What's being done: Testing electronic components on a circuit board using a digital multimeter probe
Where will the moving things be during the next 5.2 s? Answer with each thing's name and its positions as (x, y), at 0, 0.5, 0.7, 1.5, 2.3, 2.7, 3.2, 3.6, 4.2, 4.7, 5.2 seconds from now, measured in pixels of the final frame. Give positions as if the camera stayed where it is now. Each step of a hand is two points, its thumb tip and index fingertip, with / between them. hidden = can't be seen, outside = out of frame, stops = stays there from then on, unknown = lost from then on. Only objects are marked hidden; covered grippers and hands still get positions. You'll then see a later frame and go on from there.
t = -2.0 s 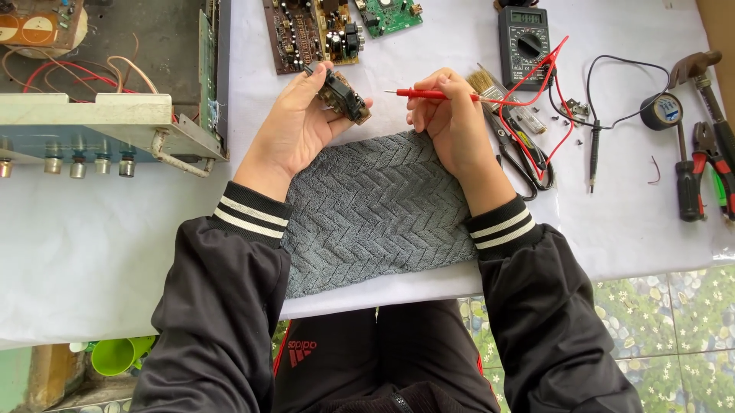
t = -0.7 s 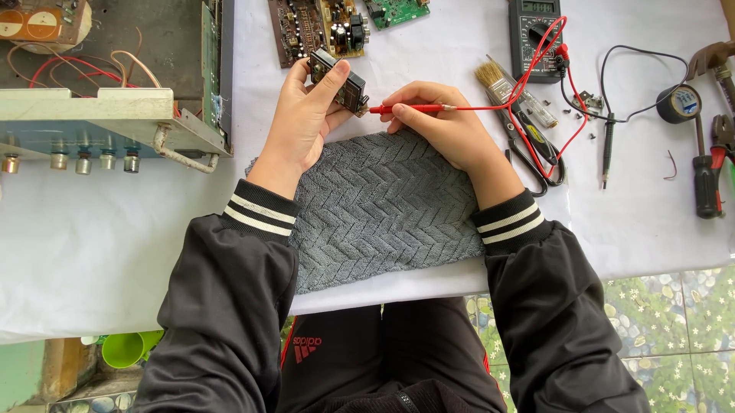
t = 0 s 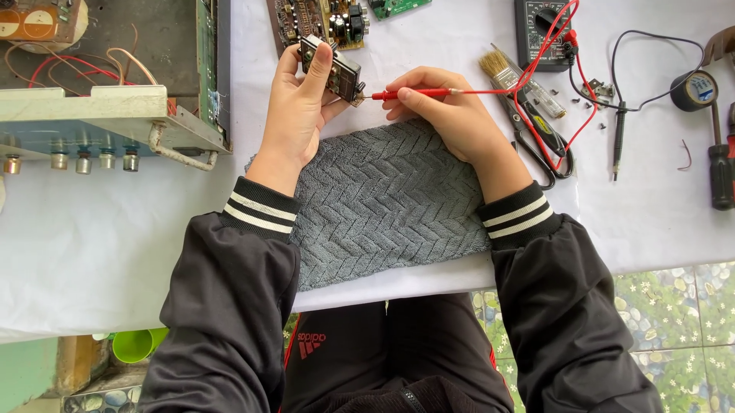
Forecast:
small circuit board with black RCA jack block: (334, 71) (344, 73) (344, 65) (355, 63) (358, 62) (353, 60) (351, 59) (349, 57) (360, 62) (359, 66) (354, 67)
red multimeter probe: (411, 93) (423, 80) (425, 81) (416, 93) (420, 87) (423, 82) (421, 84) (419, 85) (418, 85) (414, 88) (408, 92)
left hand: (324, 48)/(327, 56) (332, 48)/(340, 55) (321, 44)/(342, 51) (336, 51)/(357, 59) (337, 44)/(353, 52) (328, 40)/(348, 54) (326, 41)/(347, 55) (329, 46)/(344, 52) (347, 57)/(350, 53) (344, 57)/(347, 57) (344, 61)/(343, 45)
right hand: (398, 93)/(390, 93) (417, 75)/(406, 81) (418, 76)/(407, 76) (405, 89)/(396, 88) (411, 83)/(395, 78) (414, 79)/(399, 72) (411, 84)/(397, 76) (408, 83)/(395, 74) (407, 82)/(394, 73) (403, 86)/(390, 76) (393, 91)/(381, 82)

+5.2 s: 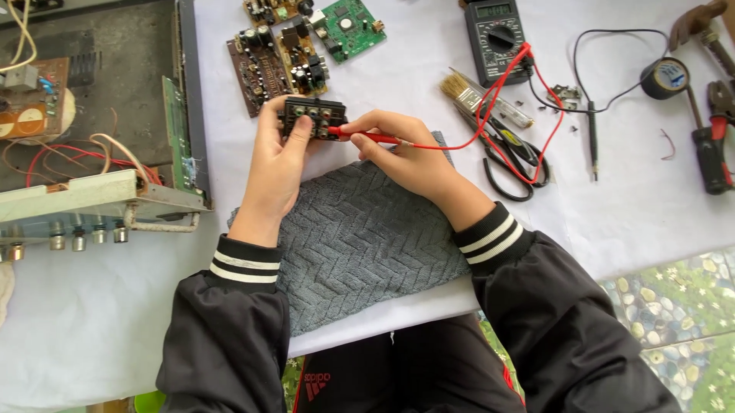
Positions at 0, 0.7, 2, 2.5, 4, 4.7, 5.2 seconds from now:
small circuit board with black RCA jack block: (315, 118) (295, 117) (285, 135) (286, 135) stops
red multimeter probe: (365, 135) (382, 122) (351, 164) (350, 165) (357, 159) stops
left hand: (303, 115)/(301, 100) (280, 118)/(263, 85) (256, 116)/(277, 113) (259, 115)/(277, 111) (273, 109)/(282, 103) (265, 107)/(283, 102) (265, 106)/(284, 102)
right hand: (351, 137)/(339, 130) (376, 118)/(365, 125) (353, 166)/(326, 161) (348, 164)/(327, 165) (350, 163)/(338, 162) stops

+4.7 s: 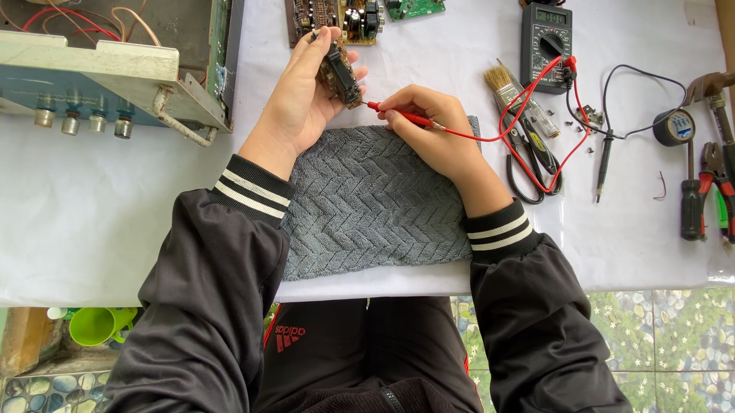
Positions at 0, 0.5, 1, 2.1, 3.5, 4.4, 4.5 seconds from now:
small circuit board with black RCA jack block: (340, 75) (339, 74) (339, 74) (329, 65) (331, 56) (331, 65) (332, 64)
red multimeter probe: (401, 115) (399, 117) (398, 120) (378, 125) (413, 102) (407, 103) (406, 104)
left hand: (325, 32)/(339, 36) (326, 31)/(340, 36) (322, 27)/(336, 45) (303, 20)/(324, 39) (300, 12)/(335, 19) (320, 28)/(339, 28) (322, 28)/(338, 25)
right hand: (391, 116)/(379, 112) (389, 117)/(377, 114) (389, 119)/(376, 120) (377, 121)/(369, 122) (403, 97)/(396, 96) (392, 97)/(380, 100) (390, 99)/(379, 100)

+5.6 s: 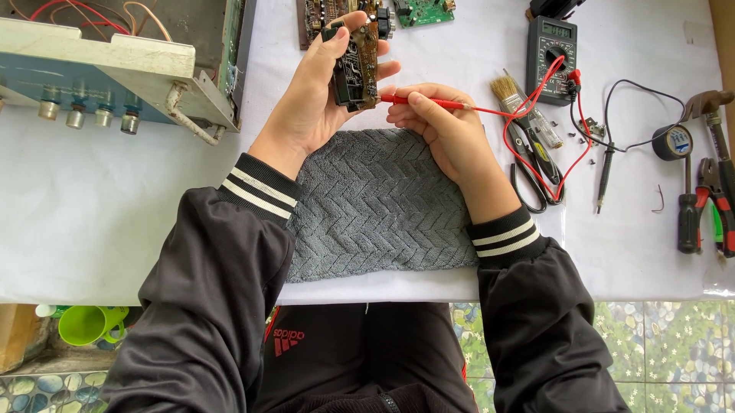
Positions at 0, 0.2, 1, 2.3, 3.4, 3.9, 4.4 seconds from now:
small circuit board with black RCA jack block: (353, 67) (354, 67) (354, 67) (384, 115) (390, 110) stops
left hand: (341, 32)/(364, 22) (340, 32)/(366, 23) (341, 31)/(366, 23) (407, 89)/(419, 104) (406, 97)/(401, 96) (410, 102)/(405, 106) (412, 104)/(406, 107)
right hand: (410, 96)/(397, 97) (413, 96)/(397, 97) (415, 95)/(399, 97) (421, 86)/(399, 117) (434, 91)/(430, 106) (435, 83)/(434, 101) (425, 85)/(433, 112)

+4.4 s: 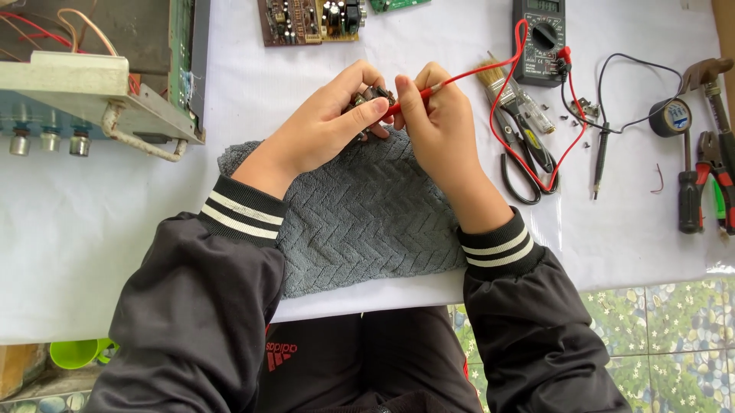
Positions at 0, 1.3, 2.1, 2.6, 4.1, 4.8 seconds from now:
small circuit board with black RCA jack block: (367, 109) (368, 110) (372, 112) (373, 114) (325, 97) (328, 99)
red multimeter probe: (410, 100) (407, 97) (405, 103) (399, 108) (410, 104) (396, 79)
left hand: (386, 103)/(381, 106) (387, 106)/(383, 106) (390, 106)/(386, 105) (386, 104)/(384, 105) (316, 37)/(335, 66) (322, 47)/(341, 64)
right hand: (400, 79)/(412, 108) (401, 71)/(422, 106) (407, 71)/(416, 102) (406, 72)/(414, 103) (468, 51)/(422, 91) (399, 79)/(397, 72)

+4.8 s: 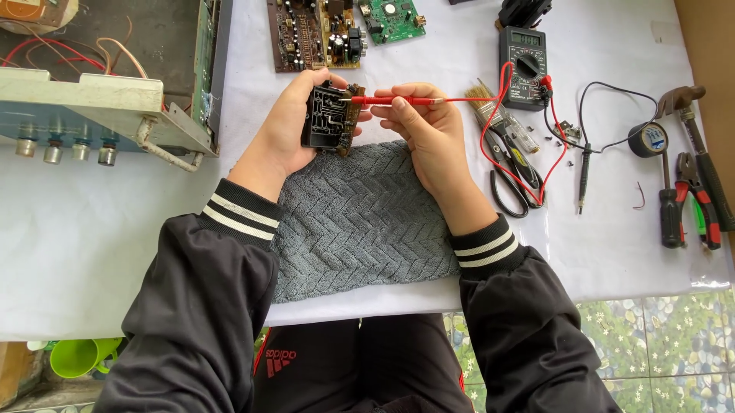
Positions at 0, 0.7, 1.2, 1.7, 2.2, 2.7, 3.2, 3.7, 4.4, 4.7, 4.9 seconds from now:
small circuit board with black RCA jack block: (332, 118) (345, 119) (346, 119) (345, 118) (345, 119) (340, 112) (337, 101) (343, 102) (341, 96) stops
red multimeter probe: (393, 101) (395, 107) (394, 107) (394, 105) (396, 104) (392, 92) (384, 67) (392, 70) (388, 70) stops
left hand: (328, 73)/(344, 88) (346, 81)/(357, 90) (355, 93)/(359, 92) (354, 92)/(358, 92) (354, 94)/(360, 93) (348, 81)/(355, 80) (349, 66)/(355, 67) (357, 62)/(361, 68) (354, 44)/(365, 70) (345, 32)/(365, 71) (345, 34)/(367, 71)
right hand: (396, 101)/(394, 95) (387, 107)/(388, 104) (387, 106)/(388, 104) (387, 106)/(387, 104) (390, 101)/(389, 101) (387, 86)/(389, 88) (368, 67)/(365, 70) (374, 73)/(368, 72) (370, 72)/(362, 66) stops

